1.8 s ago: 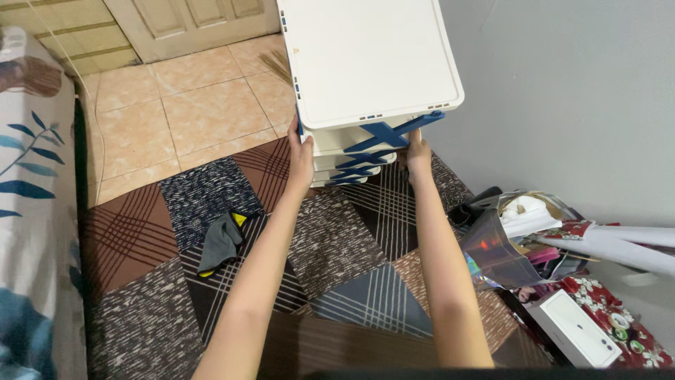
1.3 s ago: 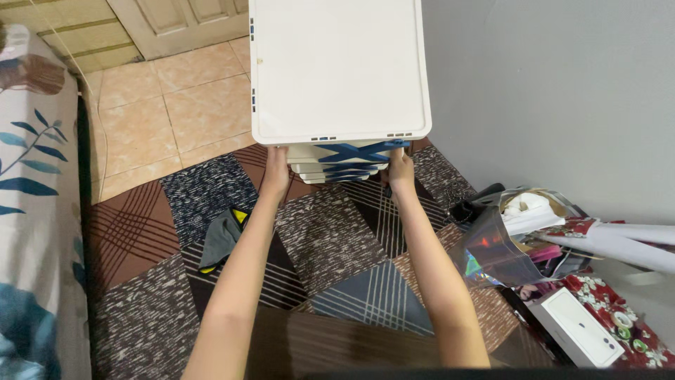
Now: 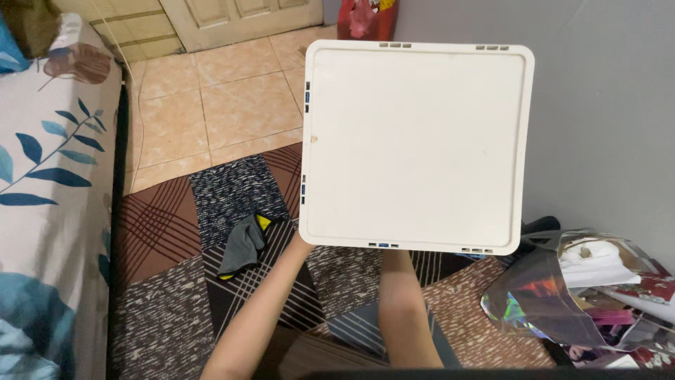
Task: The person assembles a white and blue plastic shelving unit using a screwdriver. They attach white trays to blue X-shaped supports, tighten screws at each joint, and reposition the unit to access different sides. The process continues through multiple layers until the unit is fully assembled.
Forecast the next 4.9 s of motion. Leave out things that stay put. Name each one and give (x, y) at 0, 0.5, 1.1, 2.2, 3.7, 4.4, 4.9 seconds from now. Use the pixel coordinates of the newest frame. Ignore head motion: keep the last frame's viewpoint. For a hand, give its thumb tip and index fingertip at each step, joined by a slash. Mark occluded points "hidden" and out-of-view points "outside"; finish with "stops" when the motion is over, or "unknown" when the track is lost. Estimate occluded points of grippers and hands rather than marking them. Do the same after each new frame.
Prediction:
white and blue plastic shelving unit: (395, 201) (412, 212) (415, 205) (415, 222) (416, 205) stops
white square plastic tray: (416, 146) (436, 160) (446, 113) (449, 118) (449, 95) (444, 94) (451, 90)
black-handled screwdriver: hidden hidden hidden (469, 181) (474, 226) (469, 219) (472, 220)
left hand: (341, 210)/(334, 184) (344, 197)/(344, 188) (350, 182)/(349, 159) (385, 187)/(390, 173) (377, 152)/(413, 135) (388, 148)/(434, 159) (400, 148)/(439, 163)
right hand: (400, 193)/(387, 190) (415, 194)/(399, 190) (485, 195)/(470, 194) (472, 197)/(477, 160) (471, 232)/(481, 222) (460, 221)/(470, 209) (462, 223)/(476, 215)

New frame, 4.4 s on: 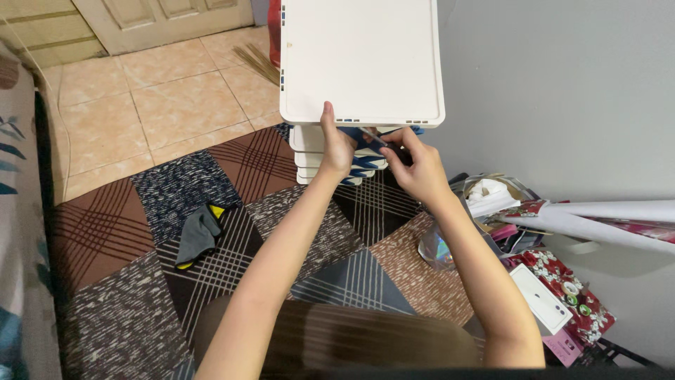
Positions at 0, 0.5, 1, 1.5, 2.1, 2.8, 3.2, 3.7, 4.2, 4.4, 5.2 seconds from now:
white and blue plastic shelving unit: (346, 150) (349, 149) (346, 148) (343, 144) (349, 136) (344, 138) (343, 139) (346, 141) (349, 144) (349, 146) (349, 149)
white square plastic tray: (361, 55) (365, 52) (367, 51) (354, 48) (369, 33) (364, 39) (360, 33) (369, 45) (366, 48) (367, 51) (377, 47)
black-handled screwdriver: (389, 147) (387, 138) (387, 108) (387, 80) (483, 32) (470, 44) (481, 91) (449, 118) (400, 183) (384, 189) (352, 184)
left hand: (324, 103)/(361, 111) (333, 103)/(366, 115) (336, 103)/(365, 119) (326, 99)/(358, 125) (380, 118)/(375, 123) (368, 108)/(368, 118) (366, 103)/(365, 102) (303, 114)/(281, 90) (302, 110)/(295, 106) (303, 120)/(299, 107) (292, 111)/(291, 101)
right hand: (383, 149)/(389, 139) (380, 139)/(390, 134) (377, 131)/(375, 120) (403, 90)/(412, 83) (450, 39)/(463, 45) (442, 56)/(451, 61) (446, 88)/(460, 90) (413, 120)/(429, 111) (406, 157)/(403, 161) (385, 163)/(386, 168) (370, 159)/(361, 157)

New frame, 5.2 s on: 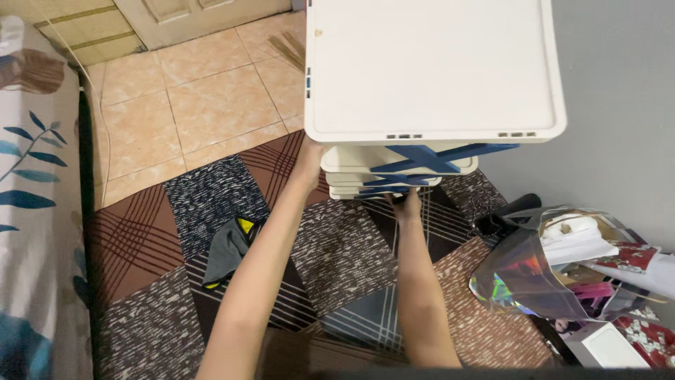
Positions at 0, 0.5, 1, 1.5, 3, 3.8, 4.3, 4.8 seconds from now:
white and blue plastic shelving unit: (392, 167) (333, 188) (338, 192) (373, 239) (375, 232) (378, 225) stops
white square plastic tray: (432, 53) (347, 65) (351, 62) (368, 86) (397, 61) (392, 52) (390, 47) (382, 50)
black-handled screwdriver: (391, 202) (416, 186) (446, 168) (509, 169) (493, 161) (499, 158) (461, 137) (493, 144)
left hand: (332, 128)/(331, 115) (374, 207)/(303, 205) (373, 200)/(283, 194) (450, 176)/(443, 110) (479, 169)/(457, 118) (473, 158)/(449, 108) (468, 151)/(446, 102) (452, 153)/(421, 92)
right hand: (414, 175)/(403, 172) (385, 177)/(379, 179) (436, 165)/(447, 167) (508, 177)/(518, 157) (493, 176)/(502, 147) (492, 177)/(505, 153) (451, 151)/(479, 129) (486, 151)/(497, 132)

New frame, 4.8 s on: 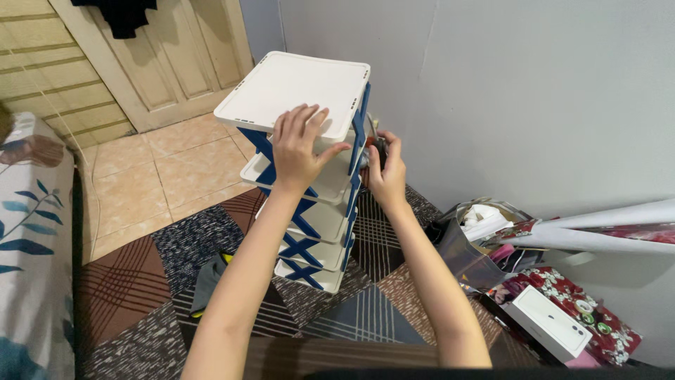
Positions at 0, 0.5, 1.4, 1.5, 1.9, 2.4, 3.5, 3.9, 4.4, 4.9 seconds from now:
black-handled screwdriver: (378, 142) (359, 163) (356, 146) (356, 139) (357, 129) (366, 125) (360, 133) (392, 120) (444, 72) (365, 125)
left hand: (350, 148)/(322, 113) (311, 158)/(271, 140) (305, 162)/(285, 150) stops
right hand: (373, 147)/(379, 136) (357, 166)/(360, 156) (351, 149)/(338, 128) (347, 144)/(337, 128) (352, 135)/(346, 121) (364, 132)/(347, 114) (363, 135)/(360, 126) (381, 125)/(405, 125) (440, 94)/(442, 88) (366, 139)/(364, 138)

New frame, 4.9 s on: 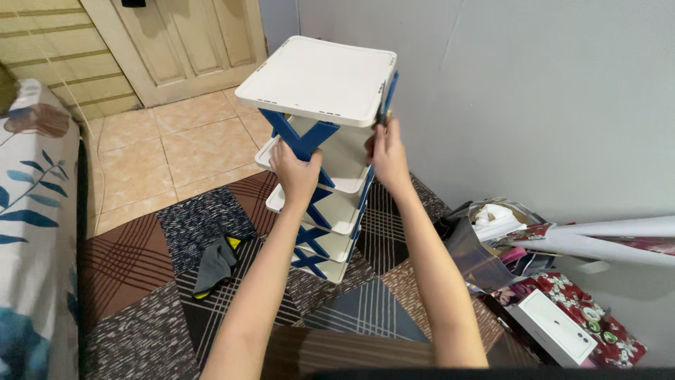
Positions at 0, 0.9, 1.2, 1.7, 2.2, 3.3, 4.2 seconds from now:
white square plastic tray: (321, 77) (317, 74) (319, 79) (322, 79) (322, 79) (319, 81) (274, 49)
black-handled screwdriver: (381, 114) (403, 89) (403, 93) (329, 113) (300, 126) (306, 123) (296, 71)
left hand: (316, 151)/(295, 136) (318, 151)/(297, 135) (318, 151)/(296, 133) (320, 150)/(300, 140) (319, 144)/(302, 143) (258, 102)/(264, 86) (229, 48)/(233, 42)
right hand: (380, 129)/(378, 128) (372, 95)/(387, 101) (369, 104)/(386, 108) (341, 129)/(346, 117) (305, 137)/(299, 112) (306, 124)/(305, 109) (299, 74)/(308, 67)

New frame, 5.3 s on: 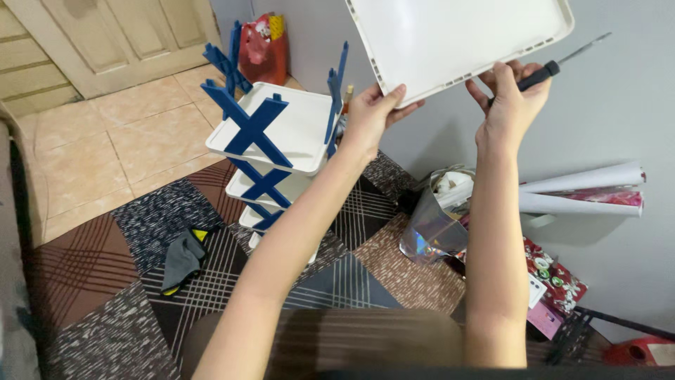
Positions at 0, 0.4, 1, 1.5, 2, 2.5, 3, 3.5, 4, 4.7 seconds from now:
white and blue plastic shelving unit: (274, 158) (274, 158) (271, 155) (251, 152) (240, 155) (237, 153) (262, 151) (245, 154) stops
white square plastic tray: (456, 26) (425, 130) (371, 177) (359, 188) (352, 210) stops
black-handled screwdriver: (548, 70) (499, 133) (408, 173) (403, 202) (364, 222) (347, 219) (348, 224) hidden hidden hidden
left hand: (401, 88)/(406, 85) (385, 182)/(390, 183) (288, 226)/(241, 229) (242, 199)/(221, 191) (241, 204)/(220, 196) (247, 205)/(222, 200) (285, 203)/(245, 198) (194, 183)/(176, 192) (183, 145)/(184, 132) (186, 146)/(188, 133)
right hand: (499, 65)/(523, 74) (472, 142)/(490, 141) (396, 180)/(406, 180) (386, 199)/(397, 198) (360, 221)/(370, 225) (342, 229)/(345, 219) (341, 203)/(347, 197) (290, 129)/(307, 117) (285, 132)/(295, 119) (290, 129)/(297, 117)

